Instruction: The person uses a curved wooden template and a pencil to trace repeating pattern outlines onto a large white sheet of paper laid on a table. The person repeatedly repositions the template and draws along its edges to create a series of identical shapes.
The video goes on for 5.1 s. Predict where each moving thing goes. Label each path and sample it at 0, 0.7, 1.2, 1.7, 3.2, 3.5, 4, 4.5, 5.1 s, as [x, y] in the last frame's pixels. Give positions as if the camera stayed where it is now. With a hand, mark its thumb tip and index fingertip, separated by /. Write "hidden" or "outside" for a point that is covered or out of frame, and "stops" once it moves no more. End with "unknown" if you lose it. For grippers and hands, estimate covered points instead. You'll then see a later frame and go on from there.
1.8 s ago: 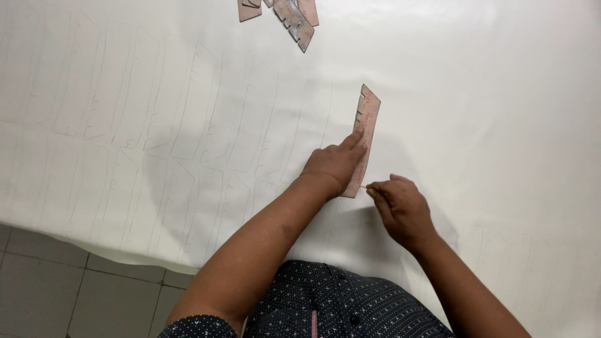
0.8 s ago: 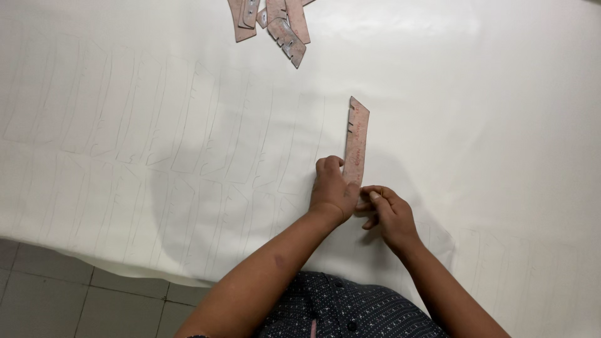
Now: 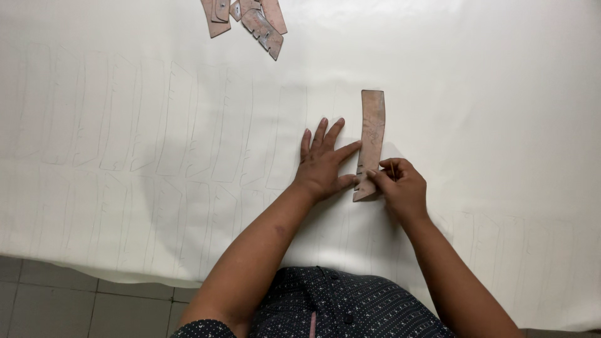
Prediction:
thin yellow pencil: [393, 170] hidden hidden hidden hidden hidden hidden [357, 140] [372, 86]
left hand: [356, 183]/[358, 144] [351, 190]/[360, 141] [351, 189]/[359, 142] [351, 188]/[357, 147] [351, 188]/[358, 149] [354, 185]/[360, 147] [373, 193]/[375, 168] [381, 175]/[373, 175] [373, 168]/[372, 169]
right hand: [372, 170]/[379, 163] [369, 190]/[374, 162] [369, 190]/[375, 161] [368, 191]/[375, 162] [367, 192]/[373, 163] [368, 191]/[375, 164] [372, 142]/[374, 139] [358, 141]/[362, 142] [373, 85]/[377, 85]

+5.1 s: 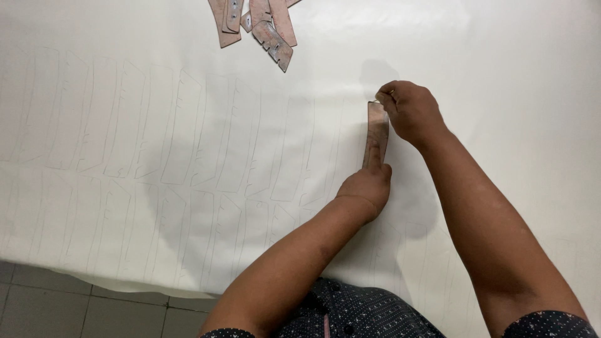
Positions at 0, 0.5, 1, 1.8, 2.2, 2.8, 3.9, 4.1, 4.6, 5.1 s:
thin yellow pencil: [378, 99] [392, 151] [383, 204] [368, 199] [371, 183] [369, 171] [430, 150] [429, 151] [428, 152] [425, 155]
left hand: [378, 181]/[377, 181] [365, 182]/[373, 164] [360, 186]/[374, 155] [363, 183]/[376, 159] [360, 168]/[377, 159] [365, 162]/[377, 164] [333, 184]/[339, 170] [327, 179]/[332, 166] [198, 146]/[191, 129] [232, 147]/[227, 129]
right hand: [380, 97]/[384, 98] [395, 150]/[396, 149] [385, 207]/[385, 203] [371, 202]/[372, 199] [375, 185]/[377, 182] [371, 173]/[372, 169] [429, 155]/[428, 155] [429, 156]/[427, 154] [428, 156]/[425, 155] [423, 158]/[422, 155]

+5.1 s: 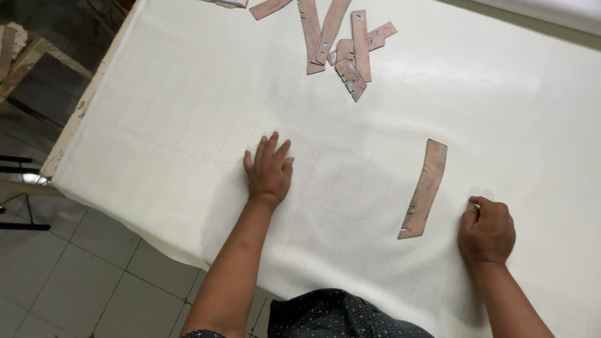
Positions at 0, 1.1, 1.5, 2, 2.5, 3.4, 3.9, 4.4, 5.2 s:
curved notched wooden template: [426, 190] [426, 190] [445, 192] [470, 203] [457, 204] stops
left hand: [290, 160]/[288, 144] [385, 205]/[390, 183] [386, 203]/[390, 181] [382, 202]/[387, 180] [407, 237]/[423, 197] [409, 209]/[425, 201] [413, 240]/[426, 200] stops
right hand: [473, 208]/[472, 205] [454, 202]/[462, 196] [417, 208]/[459, 192] [485, 209]/[486, 198] [429, 241]/[448, 212] [430, 244]/[446, 214] stops

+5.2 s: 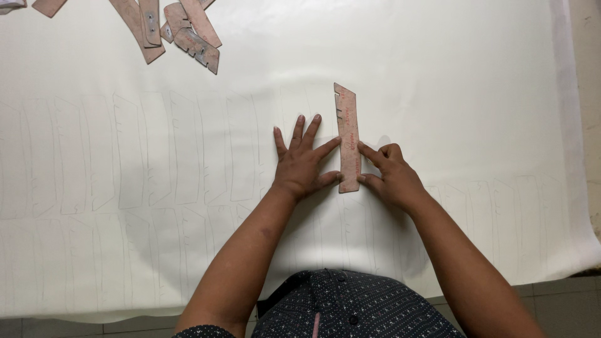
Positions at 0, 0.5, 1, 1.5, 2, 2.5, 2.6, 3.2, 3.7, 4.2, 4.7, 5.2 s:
thin yellow pencil: hidden hidden hidden [342, 181] [350, 112] [353, 105] [354, 105] [356, 90] [354, 81] [368, 97] [369, 189] [350, 194]
left hand: [343, 180]/[339, 141] [342, 181]/[339, 142] [369, 197]/[363, 175] [378, 206]/[379, 191] [369, 168]/[350, 145] [365, 160]/[348, 134] [366, 160]/[347, 134] [364, 165]/[346, 138] [363, 163]/[344, 136] [342, 174]/[349, 163] stops
right hand: [359, 178]/[359, 145] [359, 179]/[360, 145] [356, 151]/[354, 149] [338, 182]/[341, 182] [348, 114]/[347, 113] [347, 107]/[347, 104] [349, 107]/[350, 106] [349, 91]/[351, 92] [348, 83]/[350, 83] [365, 98]/[366, 97] [372, 193]/[371, 191] [352, 197]/[349, 193]

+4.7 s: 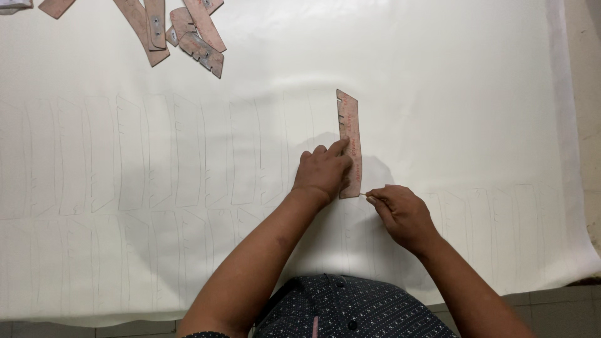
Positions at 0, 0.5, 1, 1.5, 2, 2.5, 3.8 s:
curved notched wooden template: [351, 145] [350, 144] [331, 134] [318, 135] [318, 135] [301, 132] [208, 175]
thin yellow pencil: [369, 195] [350, 200] [389, 189] [377, 193] [374, 195] [383, 192] [349, 101]
left hand: [344, 184]/[345, 171] [342, 181]/[345, 169] [336, 189]/[334, 161] [296, 188]/[284, 162] [295, 190]/[283, 163] [300, 176]/[290, 168] [232, 216]/[217, 220]
right hand: [372, 199]/[371, 198] [352, 203]/[349, 198] [382, 194]/[375, 193] [369, 190]/[361, 188] [363, 194]/[357, 191] [369, 192]/[366, 189] [336, 106]/[335, 105]

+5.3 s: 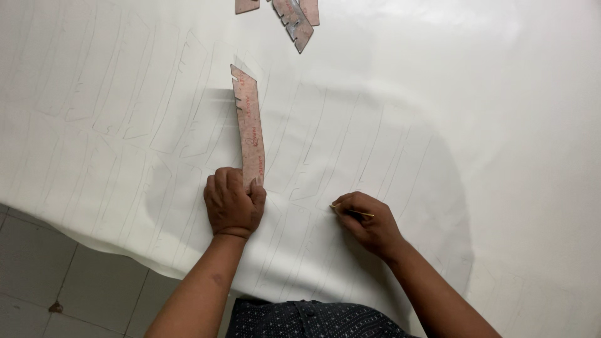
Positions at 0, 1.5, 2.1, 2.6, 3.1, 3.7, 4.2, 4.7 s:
curved notched wooden template: [251, 131] [255, 138] [259, 126] [272, 124] [102, 74] [107, 88] [107, 83] [107, 72]
thin yellow pencil: [354, 211] [367, 98] [312, 187] [321, 181] [341, 109] [352, 99] [350, 96] [279, 186]
left hand: [256, 184]/[241, 178] [259, 191]/[246, 183] [266, 180]/[253, 172] [273, 177]/[264, 171] [131, 128]/[122, 129] [129, 143]/[116, 139] [127, 141]/[115, 138] [129, 132]/[115, 128]
right hand: [341, 215]/[339, 210] [353, 100]/[352, 96] [300, 192]/[296, 186] [310, 185]/[307, 180] [325, 107]/[328, 104] [336, 93]/[341, 93] [335, 91]/[337, 90] [265, 185]/[264, 181]

